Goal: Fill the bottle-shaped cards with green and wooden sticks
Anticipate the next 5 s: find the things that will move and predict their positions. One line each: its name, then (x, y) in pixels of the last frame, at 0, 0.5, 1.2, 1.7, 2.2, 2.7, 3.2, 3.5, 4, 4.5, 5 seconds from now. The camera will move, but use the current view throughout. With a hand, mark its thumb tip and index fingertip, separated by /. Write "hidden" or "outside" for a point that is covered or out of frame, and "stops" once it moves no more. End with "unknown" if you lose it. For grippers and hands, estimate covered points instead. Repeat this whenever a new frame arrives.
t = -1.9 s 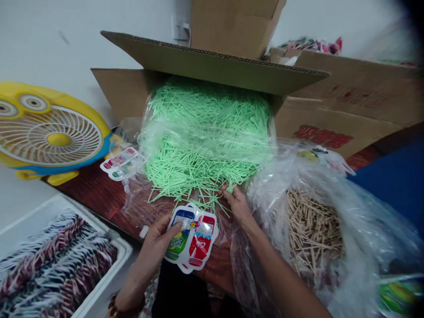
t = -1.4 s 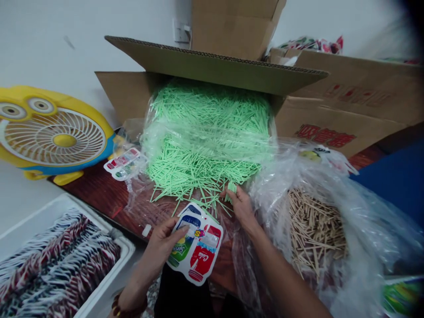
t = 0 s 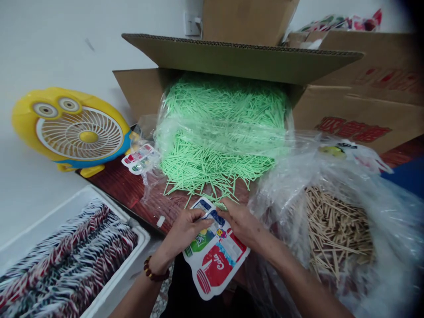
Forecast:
bottle-shaped cola card pouch: (213, 247) (217, 252) (220, 240) (226, 230) (237, 230) (249, 248) (264, 279) (279, 297) (280, 304) (274, 298) (270, 290)
bottle-shaped cola card pouch: hidden hidden hidden (200, 244) (198, 224) stops
left hand: (213, 220)/(208, 228) (213, 223)/(206, 240) (214, 213)/(214, 213) (219, 214)/(221, 210) (232, 224)/(233, 221) (255, 241)/(247, 223) (273, 263)/(266, 267) (289, 282)/(279, 291) (292, 290)/(281, 292) (284, 282)/(269, 284) (280, 275)/(265, 276)

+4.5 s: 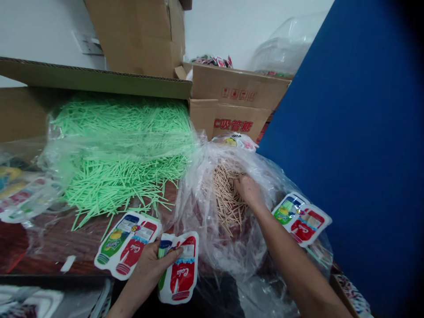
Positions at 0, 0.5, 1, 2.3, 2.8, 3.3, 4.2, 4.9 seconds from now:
bottle-shaped cola card pouch: (178, 267) (178, 263) (181, 264) (175, 267) (177, 268) (175, 270) (179, 271) (194, 272)
small bunch of wooden sticks: hidden hidden hidden hidden (236, 202) (237, 205) (241, 208) (218, 218)
left hand: (185, 249)/(178, 258) (185, 246)/(177, 254) (186, 246)/(180, 253) (181, 249)/(176, 256) (182, 250)/(180, 255) (181, 251)/(177, 256) (185, 250)/(182, 256) (200, 253)/(201, 251)
right hand: (237, 181)/(239, 184) (246, 207)/(241, 204) (246, 213)/(233, 209) (228, 215)/(228, 216) (232, 205)/(231, 204) (234, 206)/(229, 207) (239, 205)/(235, 206) (219, 212)/(217, 210)

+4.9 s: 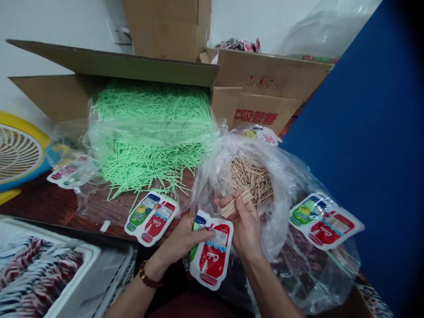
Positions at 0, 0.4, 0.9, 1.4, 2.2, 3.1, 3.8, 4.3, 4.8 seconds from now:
bottle-shaped cola card pouch: (211, 249) (207, 247) (203, 234) (199, 226) stops
small bunch of wooden sticks: (237, 204) (231, 209) (212, 218) (206, 219) (206, 212) stops
left hand: (216, 233)/(217, 232) (214, 231)/(216, 226) (209, 217)/(210, 217) (205, 214)/(208, 213) (199, 214)/(197, 210) (204, 219)/(201, 213) (203, 215)/(201, 211) (201, 213)/(199, 209) (200, 212)/(199, 209)
right hand: (238, 198)/(236, 197) (229, 206)/(227, 204) (216, 208)/(208, 197) (217, 209)/(207, 205) (203, 222)/(203, 212) (206, 224)/(210, 221) (209, 219)/(210, 222) (204, 220)/(202, 214) (208, 221)/(207, 218)

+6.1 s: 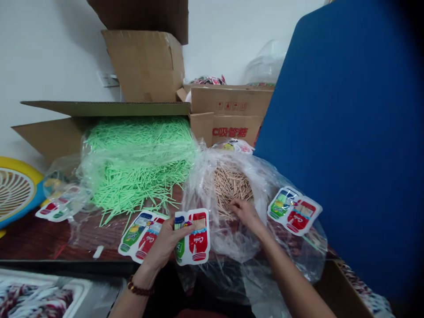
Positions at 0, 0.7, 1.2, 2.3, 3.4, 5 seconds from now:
bottle-shaped cola card pouch: (191, 236) (186, 244) (190, 249) (189, 256) (189, 246) hidden
small bunch of wooden sticks: (199, 224) (195, 231) (200, 240) (198, 243) (197, 239) hidden
single wooden stick: hidden (234, 197) (203, 210) (200, 215) hidden hidden
left hand: (197, 228)/(193, 225) (191, 232)/(191, 232) (194, 239)/(192, 242) (193, 239)/(195, 241) (195, 231)/(196, 235) (131, 226)/(130, 223)
right hand: (230, 207)/(228, 210) (231, 207)/(226, 201) (207, 204)/(206, 190) (202, 208)/(205, 203) (203, 219)/(197, 227) unknown

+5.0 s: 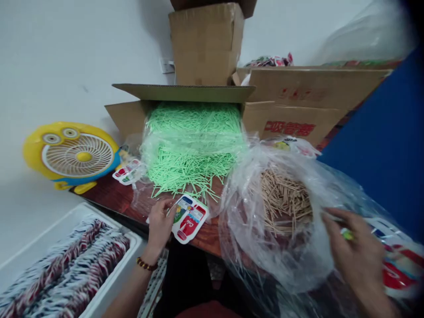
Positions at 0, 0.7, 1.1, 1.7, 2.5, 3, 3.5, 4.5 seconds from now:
bottle-shaped cola card pouch: (187, 218) (187, 218) (185, 216) (178, 213) (175, 209) (173, 206) (180, 215) (191, 220)
stack of bottle-shaped cola card pouches: hidden hidden hidden (193, 222) (190, 223) (188, 221) (187, 223) (198, 230)
left hand: (178, 206)/(176, 202) (178, 210)/(177, 203) (177, 209)/(175, 204) (171, 204)/(173, 201) (171, 199)/(170, 199) (168, 198)/(169, 196) (177, 200)/(177, 202) (189, 202)/(185, 213)

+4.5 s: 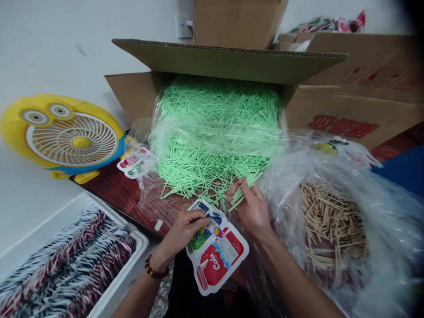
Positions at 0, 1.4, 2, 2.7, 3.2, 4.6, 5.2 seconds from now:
bottle-shaped cola card pouch: (215, 246) (226, 230) (236, 230) (256, 260) (275, 291) (259, 291) (263, 292)
stack of bottle-shaped cola card pouches: (217, 247) (199, 240) (199, 230) stops
left hand: (211, 219)/(205, 232) (216, 211)/(218, 210) (228, 225)/(227, 220) (265, 254)/(254, 230) (287, 279)/(280, 277) (270, 275)/(261, 269) (273, 276)/(264, 273)
right hand: (240, 183)/(237, 185) (225, 216)/(217, 193) (237, 219)/(232, 214) (267, 244)/(268, 246) (288, 267)/(293, 279) unknown

